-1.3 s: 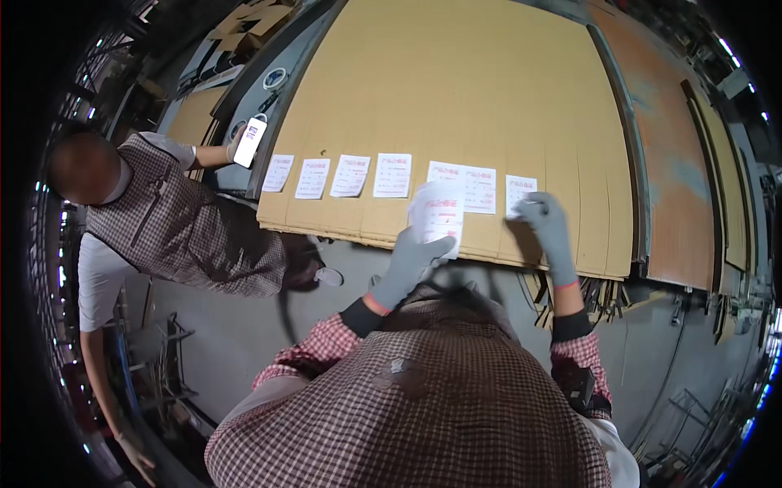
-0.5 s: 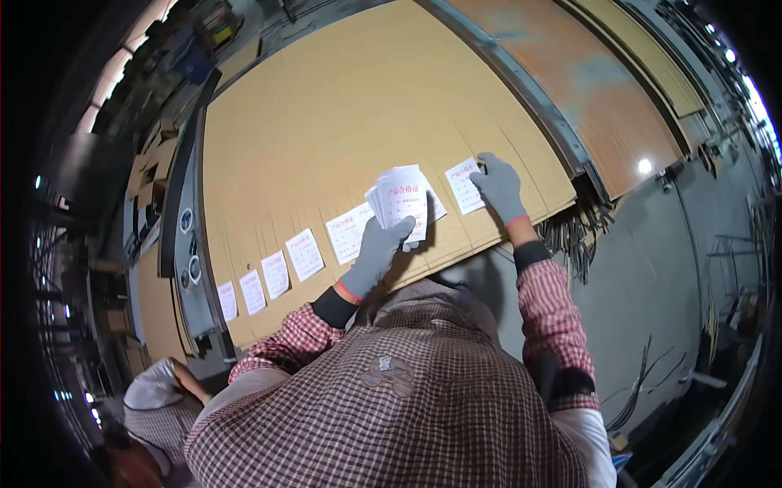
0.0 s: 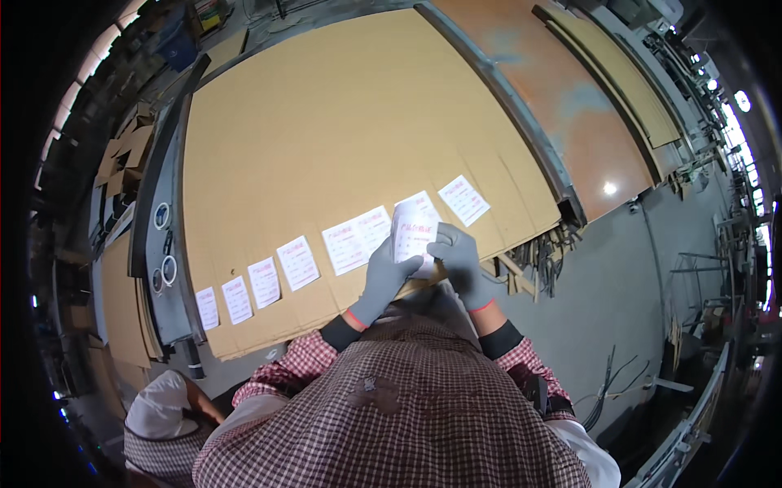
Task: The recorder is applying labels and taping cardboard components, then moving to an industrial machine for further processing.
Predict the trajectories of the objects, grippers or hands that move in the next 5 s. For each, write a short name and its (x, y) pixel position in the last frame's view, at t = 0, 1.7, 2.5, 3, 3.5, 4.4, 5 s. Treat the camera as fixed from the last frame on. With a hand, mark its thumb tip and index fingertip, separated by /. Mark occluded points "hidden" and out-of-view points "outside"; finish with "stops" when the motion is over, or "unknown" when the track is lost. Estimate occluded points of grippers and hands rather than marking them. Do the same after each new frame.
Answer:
stack of white paper labels: (413, 234) (460, 212) (382, 290) (188, 339) (181, 322) (171, 292) (171, 292)
white label with red print: (417, 234) (502, 180) stops
white label with red print: hidden (490, 217) (531, 169) stops
roll of white tape: (158, 281) (158, 281) (158, 281) (158, 281) (162, 276) (291, 394) (547, 412)
left hand: (416, 260)/(406, 240) (475, 229)/(470, 226) (418, 287)/(403, 271) (194, 343)/(194, 337) (189, 325)/(177, 318) (284, 373)/(289, 359) (531, 396)/(532, 385)
right hand: (427, 242)/(423, 228) (504, 207)/(496, 192) (384, 285)/(372, 286) (219, 305)/(217, 296) (171, 279)/(170, 277) (287, 399)/(291, 385) (530, 411)/(540, 389)

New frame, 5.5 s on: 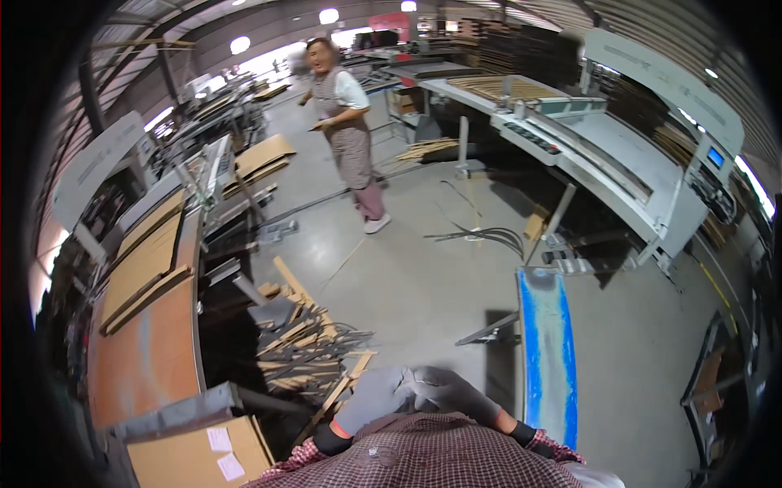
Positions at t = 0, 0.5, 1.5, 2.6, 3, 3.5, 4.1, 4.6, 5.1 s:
roll of white tape: (412, 386) hidden hidden hidden hidden outside outside outside outside
blue-topped metal stand: (549, 360) (549, 347) (449, 460) outside outside outside stops
left hand: (412, 388)/(408, 381) (445, 356)/(445, 347) outside outside unknown
right hand: (416, 384)/(413, 391) (585, 340)/(587, 335) (481, 434)/(483, 432) outside outside outside outside outside outside

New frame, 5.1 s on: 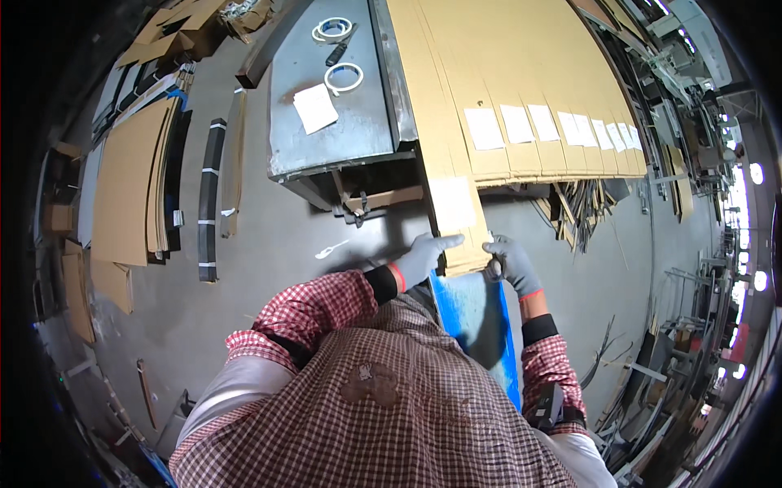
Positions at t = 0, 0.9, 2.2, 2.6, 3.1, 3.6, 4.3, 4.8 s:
roll of white tape: (495, 264) (452, 256) (481, 226) (510, 218) hidden hidden (494, 229) hidden
bundle of long cardboard strips: (434, 128) (444, 137) (441, 139) (444, 147) (455, 196) (453, 220) (452, 197) (448, 200)
left hand: (460, 235)/(463, 232) (430, 260)/(441, 232) (479, 241)/(474, 219) (471, 225)/(460, 216) (456, 241)/(421, 202) (425, 250)/(428, 246) (479, 234)/(475, 229) (478, 246)/(473, 233)
right hand: (486, 241)/(484, 247) (478, 259)/(454, 240) (486, 232)/(482, 220) (503, 218)/(503, 218) (493, 241)/(492, 238) (475, 230)/(470, 226) (474, 232)/(481, 222) (492, 234)/(489, 234)

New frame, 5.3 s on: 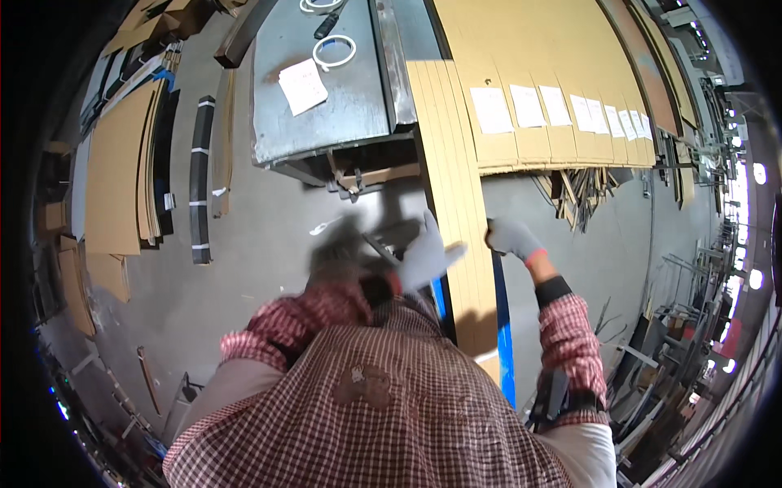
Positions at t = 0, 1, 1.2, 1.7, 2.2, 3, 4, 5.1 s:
roll of white tape: hidden hidden (428, 235) hidden hidden (471, 239) (441, 238) (510, 275)
bundle of long cardboard strips: (467, 250) (389, 208) (389, 208) (445, 231) (476, 236) (481, 316) (478, 329) (482, 304)
left hand: (462, 252)/(425, 214) (422, 204)/(418, 196) (435, 202)/(430, 195) (487, 223)/(480, 216) (491, 229)/(488, 202) (448, 249)/(431, 199) (451, 247)/(462, 236) (398, 124)/(373, 92)
right hand: (491, 242)/(491, 243) (406, 178)/(401, 175) (407, 174)/(402, 171) (457, 191)/(451, 188) (515, 206)/(516, 206) (485, 249)/(458, 234) (445, 238)/(480, 199) (449, 283)/(487, 262)

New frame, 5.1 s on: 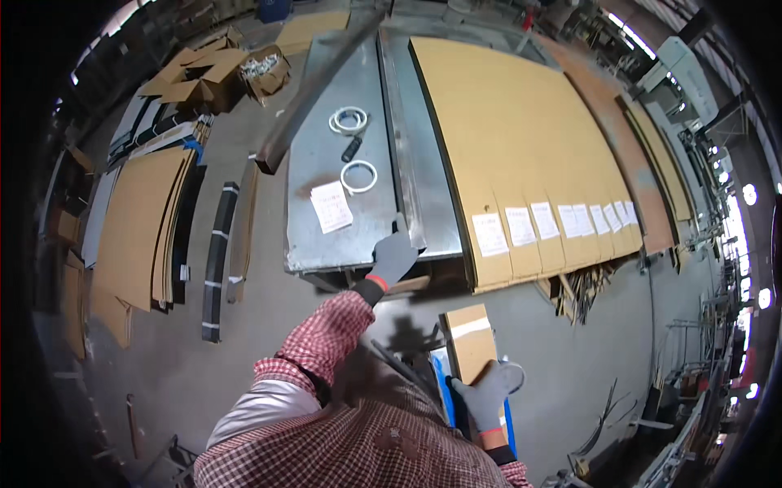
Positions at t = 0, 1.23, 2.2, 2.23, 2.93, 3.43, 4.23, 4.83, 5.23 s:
roll of white tape: (510, 377) hidden (499, 310) (496, 307) (530, 358) (502, 359) (452, 335) (521, 328) (526, 309)
bundle of long cardboard strips: (485, 403) (419, 146) (426, 148) stops
bundle of long cardboard strips: (463, 161) (463, 161) (484, 168) (482, 167) (489, 240) (497, 250) (484, 251) (485, 257) (482, 257)
left hand: (414, 248)/(394, 217) (390, 243)/(376, 215) (475, 263)/(476, 265) (473, 264)/(474, 265) (502, 339)/(502, 335) (504, 366)/(500, 344) (465, 351)/(465, 345) (511, 340)/(505, 331) (492, 319)/(482, 314)
right hand: (455, 386)/(490, 367) (429, 282)/(459, 270) (506, 287)/(502, 291) (504, 280)/(498, 285) (524, 344)/(517, 345) (514, 376)/(493, 366) (486, 355)/(512, 321) (521, 332)/(520, 330) (522, 311)/(520, 308)

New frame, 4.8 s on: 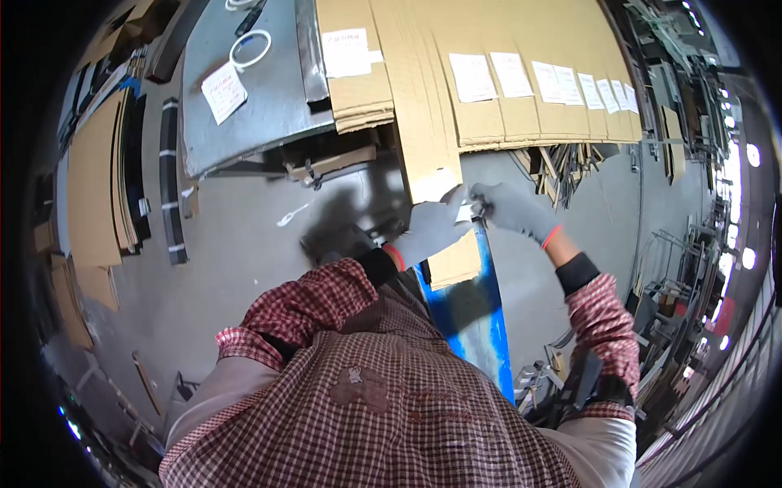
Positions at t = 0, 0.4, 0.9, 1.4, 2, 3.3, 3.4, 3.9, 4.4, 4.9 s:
roll of white tape: (475, 209) (488, 183) (476, 215) (468, 214) (460, 214) (436, 275) (488, 231) (399, 224) (464, 226) hidden
bundle of long cardboard strips: (423, 116) (420, 116) (432, 166) (416, 151) (424, 161) (446, 227) (446, 227) (441, 231) (444, 234) (448, 231)
left hand: (463, 224)/(456, 212) (436, 195)/(425, 189) (430, 225)/(406, 179) (413, 238)/(419, 220) (454, 238)/(453, 223) (433, 275)/(437, 223) (397, 263)/(399, 227) (395, 227)/(404, 219) (464, 234)/(461, 219) (440, 225)/(412, 196)
right hand: (475, 215)/(473, 212) (483, 185)/(481, 181) (478, 235)/(457, 207) (444, 212)/(437, 205) (426, 239)/(453, 208) (443, 287)/(424, 285) (492, 232)/(479, 235) (427, 248)/(464, 205) (467, 238)/(459, 221) (466, 195)/(463, 188)

